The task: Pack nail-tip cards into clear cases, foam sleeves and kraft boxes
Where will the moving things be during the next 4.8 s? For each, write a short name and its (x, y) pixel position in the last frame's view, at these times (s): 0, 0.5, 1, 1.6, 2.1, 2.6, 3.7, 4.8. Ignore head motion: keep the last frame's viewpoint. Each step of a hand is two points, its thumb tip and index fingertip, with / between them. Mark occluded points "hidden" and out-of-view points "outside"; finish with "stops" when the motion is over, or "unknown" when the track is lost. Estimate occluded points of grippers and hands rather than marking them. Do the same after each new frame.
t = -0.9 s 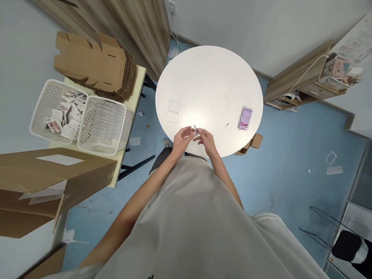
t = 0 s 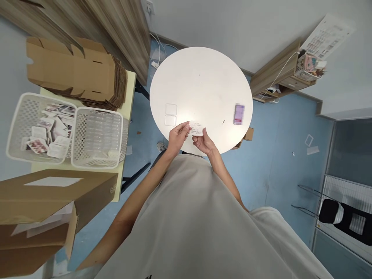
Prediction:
purple nail-tip card: (196, 129) (173, 121) (160, 122) (171, 120) (170, 122) (173, 123) (178, 128) (176, 121)
clear hinged plastic case: (170, 115) (170, 115) (170, 115) (170, 115) (170, 115) (172, 117) (178, 128) (176, 121)
left hand: (190, 125)/(190, 123) (170, 118)/(170, 118) (164, 119)/(165, 118) (162, 124)/(162, 117) (163, 122)/(162, 114) (170, 115)/(167, 109) (175, 130)/(171, 123) (174, 129)/(172, 128)
right hand: (201, 122)/(190, 129) (171, 125)/(177, 116) (157, 126)/(160, 124) (174, 124)/(175, 126) (176, 123)/(177, 123) (179, 117)/(179, 114) (184, 129)/(184, 129) (181, 129)/(181, 130)

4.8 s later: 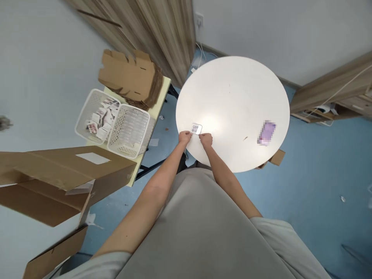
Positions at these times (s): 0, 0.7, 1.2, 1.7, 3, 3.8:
white foam sleeve: hidden hidden hidden hidden (31, 160) (214, 124)
left hand: (192, 134)/(192, 133) (166, 137)/(168, 136) (44, 194)/(55, 177) unknown
right hand: (200, 135)/(199, 137) (183, 132)/(183, 134) (43, 184)/(62, 172) (73, 183)/(75, 173) (79, 164)/(91, 147) (239, 147)/(237, 154)

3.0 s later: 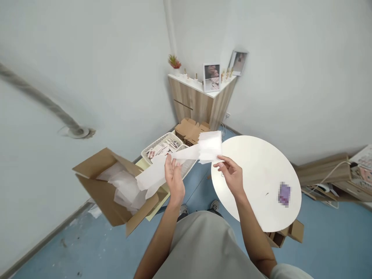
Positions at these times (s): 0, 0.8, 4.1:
white foam sleeve: (183, 157) (250, 171) (241, 178)
left hand: (177, 162)/(169, 153) (247, 164)/(250, 162) (227, 189)/(230, 180)
right hand: (219, 162)/(216, 158) (269, 194)/(268, 202) unknown

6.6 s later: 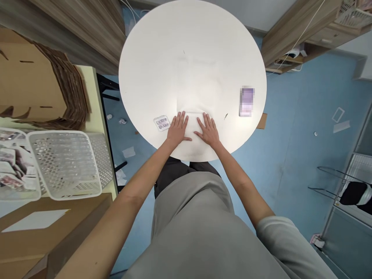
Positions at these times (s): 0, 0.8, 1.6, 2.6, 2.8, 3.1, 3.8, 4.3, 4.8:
purple nail-tip card: (162, 123) (162, 123) (193, 144) (190, 144) hidden hidden hidden hidden hidden
clear hinged plastic case: (162, 123) (162, 123) (192, 144) (191, 143) (188, 141) (187, 142) hidden hidden hidden
white foam sleeve: (196, 107) (197, 108) (198, 110) (194, 107) (191, 102) (187, 99) (186, 102) (185, 104) (183, 108)
left hand: (196, 140)/(188, 115) (187, 142)/(180, 124) (190, 151)/(192, 136) (188, 143)/(187, 136) (186, 137)/(187, 137) (185, 136)/(185, 139) (180, 139)/(181, 134) (189, 141)/(194, 129) (191, 160)/(192, 141)
right hand: (194, 131)/(198, 117) (200, 145)/(203, 133) (210, 140)/(211, 141) (194, 142)/(194, 136) (186, 143)/(186, 137) (186, 147)/(185, 139) (191, 141)/(194, 144) stops

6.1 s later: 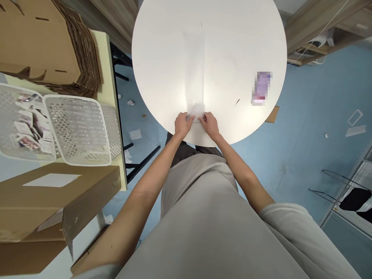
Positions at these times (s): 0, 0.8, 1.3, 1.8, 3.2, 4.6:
white foam sleeve: (195, 81) (195, 84) (196, 84) (197, 84) (194, 92) (196, 102)
left hand: (194, 116)/(191, 118) (193, 123)/(198, 112) (194, 117)/(193, 112) (196, 104)/(189, 96) (191, 105)/(188, 102) (191, 108)/(188, 112)
right hand: (199, 117)/(200, 118) (196, 123)/(195, 114) (198, 116)/(198, 111) (199, 100)/(201, 99) (197, 99)/(201, 100) (198, 105)/(202, 107)

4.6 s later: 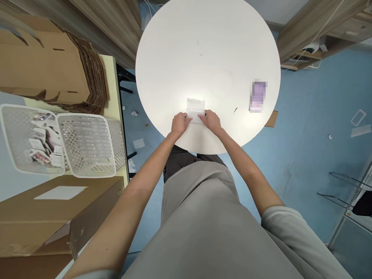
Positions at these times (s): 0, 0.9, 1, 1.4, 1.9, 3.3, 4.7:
white foam sleeve: (196, 112) (195, 125) (195, 124) (196, 117) (194, 114) (154, 77) (138, 76)
left hand: (191, 118)/(188, 121) (193, 134)/(196, 123) (194, 132)/(195, 122) (191, 117)/(189, 117) (195, 122)/(194, 120) (145, 82)/(139, 68) (97, 88)/(91, 85)
right hand: (198, 114)/(202, 116) (197, 133)/(196, 124) (197, 132)/(197, 124) (199, 118)/(200, 113) (201, 114)/(196, 106) (157, 78)/(165, 80) (95, 95)/(86, 77)

